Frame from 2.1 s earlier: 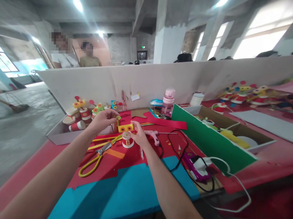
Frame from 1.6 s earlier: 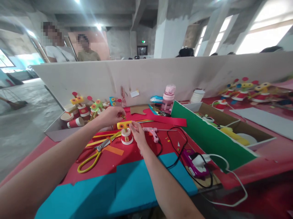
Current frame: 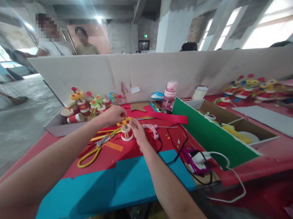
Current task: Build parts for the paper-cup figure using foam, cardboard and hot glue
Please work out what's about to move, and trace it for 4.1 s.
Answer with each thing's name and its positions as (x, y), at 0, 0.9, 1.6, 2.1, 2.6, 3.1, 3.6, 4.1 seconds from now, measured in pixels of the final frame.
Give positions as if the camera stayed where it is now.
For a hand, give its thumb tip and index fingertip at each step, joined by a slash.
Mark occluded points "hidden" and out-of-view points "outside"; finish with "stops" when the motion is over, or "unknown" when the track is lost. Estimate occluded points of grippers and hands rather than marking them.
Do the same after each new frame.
left hand: (122, 118)/(125, 118) (122, 118)/(126, 119) (117, 117)/(119, 114) (123, 117)/(124, 115) (120, 117)/(123, 116) (121, 117)/(124, 117) (122, 118)/(126, 119) (123, 119)/(127, 120)

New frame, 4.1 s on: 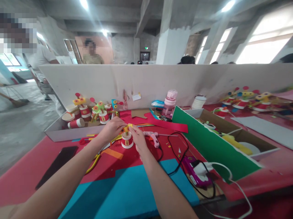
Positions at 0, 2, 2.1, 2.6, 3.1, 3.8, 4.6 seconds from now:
left hand: (125, 125)/(129, 127) (107, 137)/(110, 135) (107, 139)/(110, 136) (110, 140)/(113, 137) (109, 128)/(112, 125) (86, 141)/(87, 140) (122, 145)/(120, 135)
right hand: (130, 127)/(126, 127) (141, 125)/(139, 127) (137, 126)/(136, 127) (133, 129)/(132, 128) (132, 130)/(131, 128) (144, 126)/(141, 127) (143, 129)/(140, 130)

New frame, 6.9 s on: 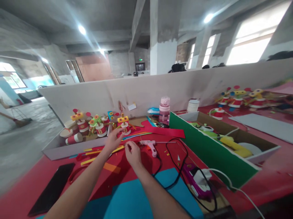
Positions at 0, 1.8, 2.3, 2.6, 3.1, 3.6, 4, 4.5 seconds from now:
brown cardboard piece: (136, 122) hidden (138, 114) (147, 109) (110, 159) (115, 159) (116, 160) (117, 144)
left hand: (124, 134)/(126, 130) (123, 160)/(128, 157) (125, 164)/(131, 162) (122, 161)/(127, 157) (100, 149)/(108, 149) (110, 152)/(112, 149) (111, 154)/(113, 151) (106, 146)/(111, 142)

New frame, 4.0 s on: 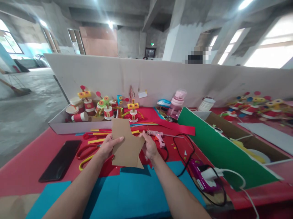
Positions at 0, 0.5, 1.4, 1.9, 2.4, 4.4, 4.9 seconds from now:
brown cardboard piece: (126, 144) (128, 130) (138, 124) (142, 132) (141, 133) (152, 131) (150, 131)
yellow-handled scissors: (90, 155) (90, 155) (90, 155) (90, 155) (97, 152) hidden (124, 143)
long yellow strip: (100, 141) (100, 141) (100, 141) (100, 141) (100, 141) hidden (117, 134)
left hand: (124, 138)/(124, 135) (118, 130)/(122, 126) (117, 131)/(122, 132) (136, 144)/(138, 143) (91, 158)/(94, 150) unknown
right hand: (144, 131)/(141, 138) (133, 144)/(132, 137) (151, 127)/(150, 125) (144, 131)/(145, 127) (145, 131)/(145, 128) (156, 126)/(153, 124) (154, 126)/(154, 123)

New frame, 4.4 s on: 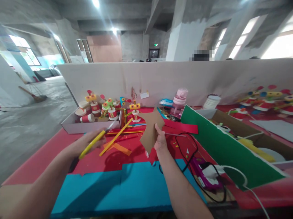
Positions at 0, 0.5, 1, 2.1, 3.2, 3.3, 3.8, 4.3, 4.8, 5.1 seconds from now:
brown cardboard piece: (152, 130) (150, 129) (147, 131) (146, 132) (148, 132) (147, 132) (143, 135) (138, 138) (139, 137) (136, 139)
yellow-handled scissors: hidden (123, 138) (122, 138) (123, 139) (122, 140) (122, 140) (120, 139) (116, 139) stops
long yellow strip: hidden (119, 133) (114, 138) (115, 139) (114, 138) (114, 138) (114, 139) stops
right hand: (155, 124)/(153, 123) (153, 124)/(154, 122) (148, 127)/(148, 125) (148, 127)/(147, 125) (148, 127)/(148, 125) (148, 127)/(147, 125) (143, 130)/(142, 127) (137, 133)/(137, 128) (137, 133)/(137, 131) (135, 134)/(135, 131)

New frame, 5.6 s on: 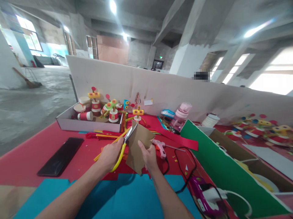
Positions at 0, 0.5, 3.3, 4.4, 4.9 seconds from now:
brown cardboard piece: (138, 147) (138, 147) (133, 159) (148, 122) (157, 119)
yellow-handled scissors: (123, 146) (124, 146) (107, 134) (111, 135) (126, 150)
left hand: (120, 154)/(123, 143) (121, 154)/(124, 141) (116, 133)/(116, 125) (121, 136)/(120, 128) (130, 153)/(130, 148)
right hand: (139, 141)/(137, 139) (139, 141)/(137, 138) (139, 158)/(134, 152) (149, 137)/(146, 137) (156, 134)/(154, 133)

